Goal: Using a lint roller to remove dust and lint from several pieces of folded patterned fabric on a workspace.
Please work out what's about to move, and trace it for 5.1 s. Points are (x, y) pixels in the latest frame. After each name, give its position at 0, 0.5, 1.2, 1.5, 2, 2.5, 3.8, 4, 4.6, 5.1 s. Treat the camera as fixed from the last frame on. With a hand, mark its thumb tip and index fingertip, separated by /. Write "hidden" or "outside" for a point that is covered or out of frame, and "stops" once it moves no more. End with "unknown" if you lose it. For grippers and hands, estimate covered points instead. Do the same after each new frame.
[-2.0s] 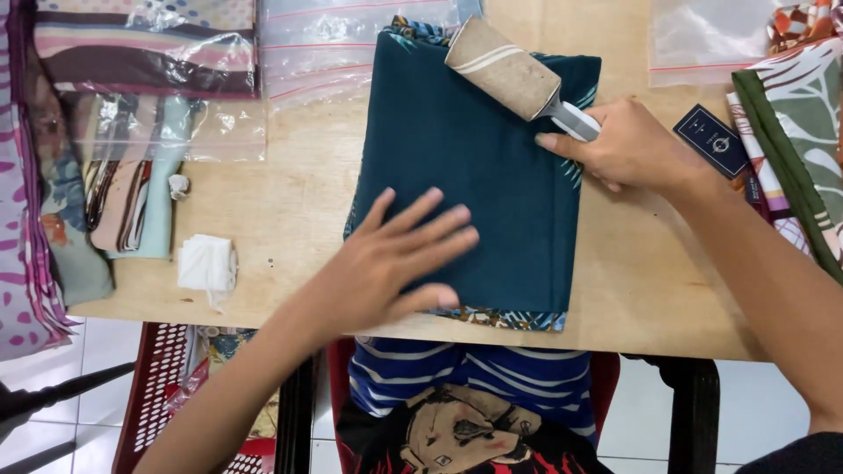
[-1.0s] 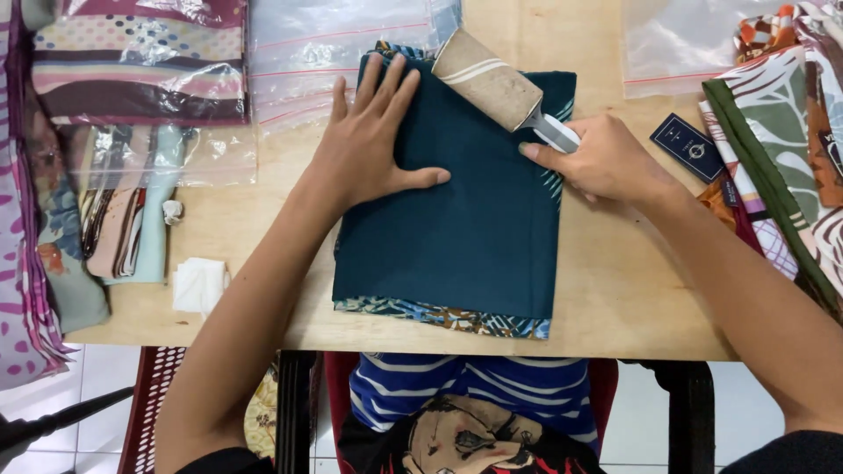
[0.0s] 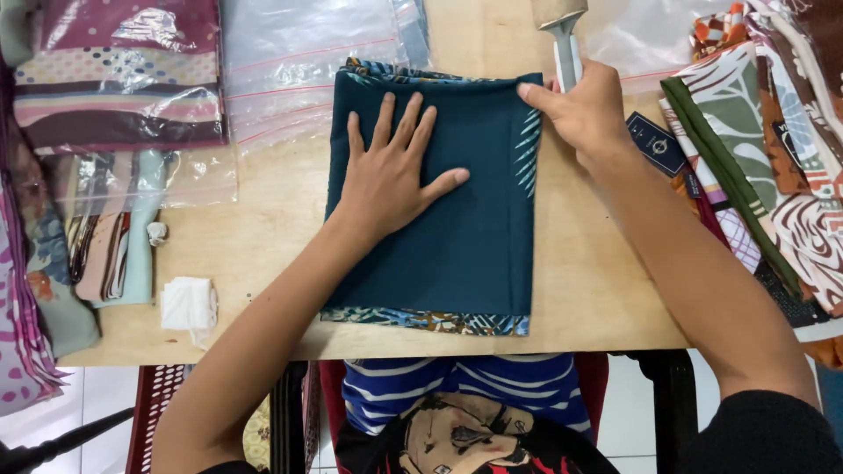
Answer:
lint roller: (560, 13) (596, 129) (582, 80) (597, 93) (621, 114) (590, 169) (493, 78) (520, 50) (497, 102) (490, 156)
folded teal leaf-print fabric: (433, 200) (433, 201) (457, 163) (458, 16) (483, 216) (484, 217) (475, 212) (469, 209) (474, 215) (478, 205)
left hand: (465, 176)/(432, 107) (507, 127)/(532, 63) unknown
right hand: (523, 88)/(549, 94) (551, 239)/(560, 236) (538, 195)/(555, 188) (583, 12)/outside (607, 210)/(613, 202) (609, 246)/(633, 261) (538, 116)/(576, 102) (553, 100)/(589, 97) (537, 149)/(561, 153) (539, 188)/(573, 181)

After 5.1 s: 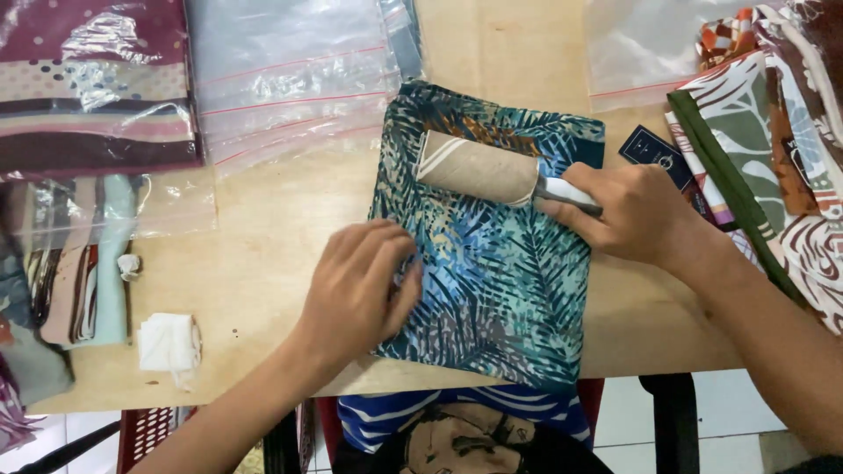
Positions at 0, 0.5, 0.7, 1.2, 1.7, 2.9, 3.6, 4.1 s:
lint roller: (491, 172) (508, 67) (511, 173) (533, 184) (581, 159) (631, 117) (681, 165) (680, 195)
left hand: (423, 261)/(418, 246) (444, 315)/(442, 241) (433, 284)/(427, 241) (455, 195)/(453, 134) (460, 211)/(458, 142) (499, 303)/(499, 180) (565, 244)/(604, 110) (624, 125)/(613, 120)
right hand: (545, 208)/(581, 200) (557, 121)/(597, 112) (574, 207)/(602, 196) (592, 219)/(624, 211) (636, 217)/(668, 198) (676, 175)/(720, 175) (708, 244)/(740, 267) (707, 268)/(693, 287)

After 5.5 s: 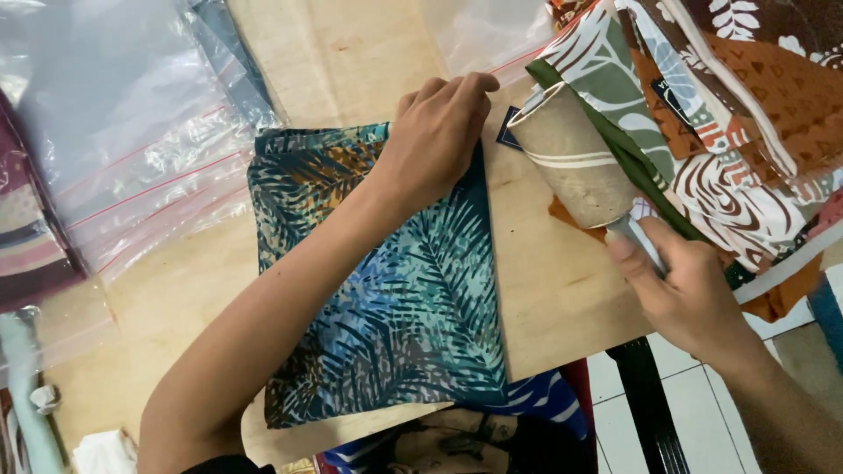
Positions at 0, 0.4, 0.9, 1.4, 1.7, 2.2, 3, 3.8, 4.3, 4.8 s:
lint roller: (580, 169) (581, 172) (499, 206) (507, 212) (523, 354) (512, 289) (497, 301) (515, 171) (544, 159) (533, 161)
folded teal leaf-print fabric: (382, 274) (383, 273) (376, 271) (373, 271) (368, 269) (369, 278) (368, 279) (366, 281) (373, 273) (373, 268)
left hand: (485, 109)/(493, 97) (486, 146)/(491, 138) (441, 169)/(454, 129) (429, 179)/(460, 136) (424, 178)/(461, 144) (402, 363)/(389, 297) (395, 414)/(381, 297) (395, 419)/(373, 297) (465, 259)/(439, 172) (484, 281)/(423, 148)
right hand: (617, 246)/(613, 257) (617, 250)/(619, 263) (560, 259)/(590, 241) (580, 217)/(624, 213) (623, 289)/(607, 297) (595, 329)/(611, 314) (586, 330)/(593, 313) (598, 234)/(615, 210) (579, 244)/(639, 271) (562, 244)/(602, 249)

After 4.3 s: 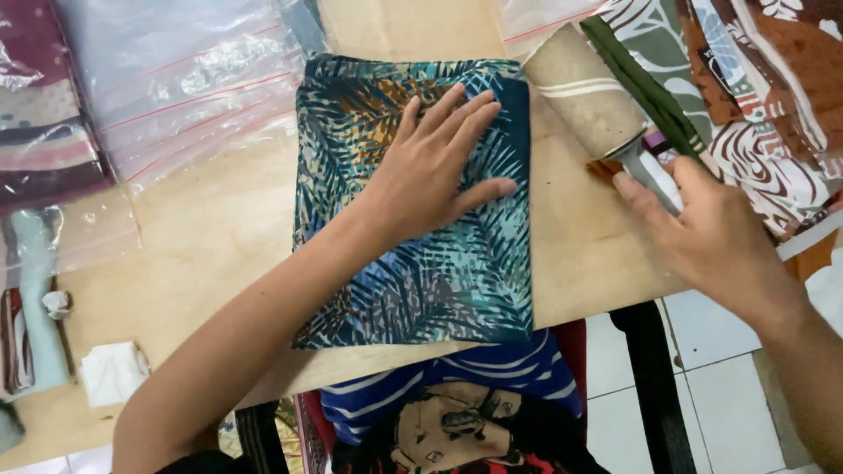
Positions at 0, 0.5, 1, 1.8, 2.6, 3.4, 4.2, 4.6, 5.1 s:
lint roller: (595, 105) (579, 114) (568, 112) (567, 98) (576, 111) (548, 144) (533, 146) (524, 155) (417, 251)
left hand: (510, 195)/(494, 107) (519, 226)/(480, 83) (518, 227)/(481, 82) (519, 230)/(477, 78) (509, 230)/(478, 86) (375, 177)/(386, 127) (374, 177)/(388, 128) (375, 177)/(388, 127) (363, 165)/(375, 122)
right hand: (621, 190)/(676, 221) (599, 196)/(636, 205) (589, 198)/(624, 205) (589, 186)/(623, 197) (596, 187)/(628, 203) (582, 214)/(621, 220) (571, 211)/(607, 218) (565, 221)/(597, 229) (486, 308)/(522, 303)

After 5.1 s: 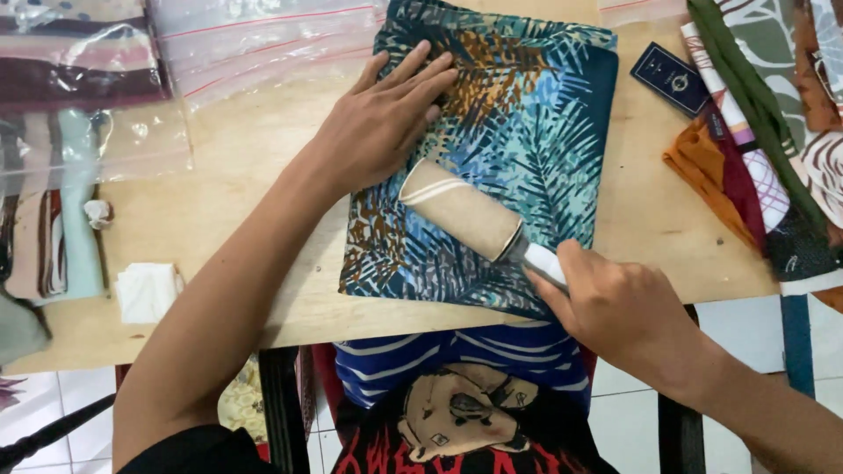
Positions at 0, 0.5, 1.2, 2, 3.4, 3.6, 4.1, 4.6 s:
lint roller: (473, 217) (475, 211) (419, 329) (545, 209) (608, 113) (661, 52) (583, 175) (594, 174)
left hand: (438, 115)/(458, 71) (436, 113)/(457, 71) (435, 113)/(458, 73) (434, 112)/(457, 71) (442, 113)/(458, 70) (440, 112)/(456, 72) (523, 277)/(515, 153) (529, 297)/(525, 174)
right hand: (538, 285)/(578, 284) (544, 281)/(575, 268) (517, 347)/(531, 320) (614, 284)/(642, 273) (656, 163)/(693, 193) (690, 118)/(743, 150) (647, 226)/(688, 245) (648, 240)/(684, 258)

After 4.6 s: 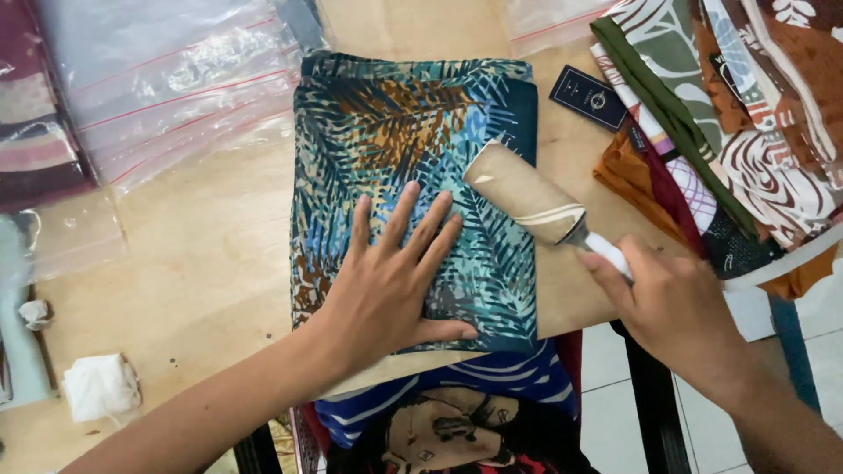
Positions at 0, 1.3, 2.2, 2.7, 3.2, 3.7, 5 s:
lint roller: (533, 201) (577, 291) (573, 98) (481, 70) (415, 73) (378, 107) outside
left hand: (480, 340)/(460, 219) (476, 353)/(464, 220) (469, 356)/(459, 220) (466, 358)/(458, 221) (465, 356)/(457, 221) (464, 355)/(456, 221) (366, 164)/(293, 145)
right hand: (592, 262)/(630, 274) (640, 331)/(651, 338) (606, 166)/(643, 179) (540, 121)/(587, 134) (488, 109)/(532, 108) (460, 130)/(498, 119) (487, 152)/(536, 159)

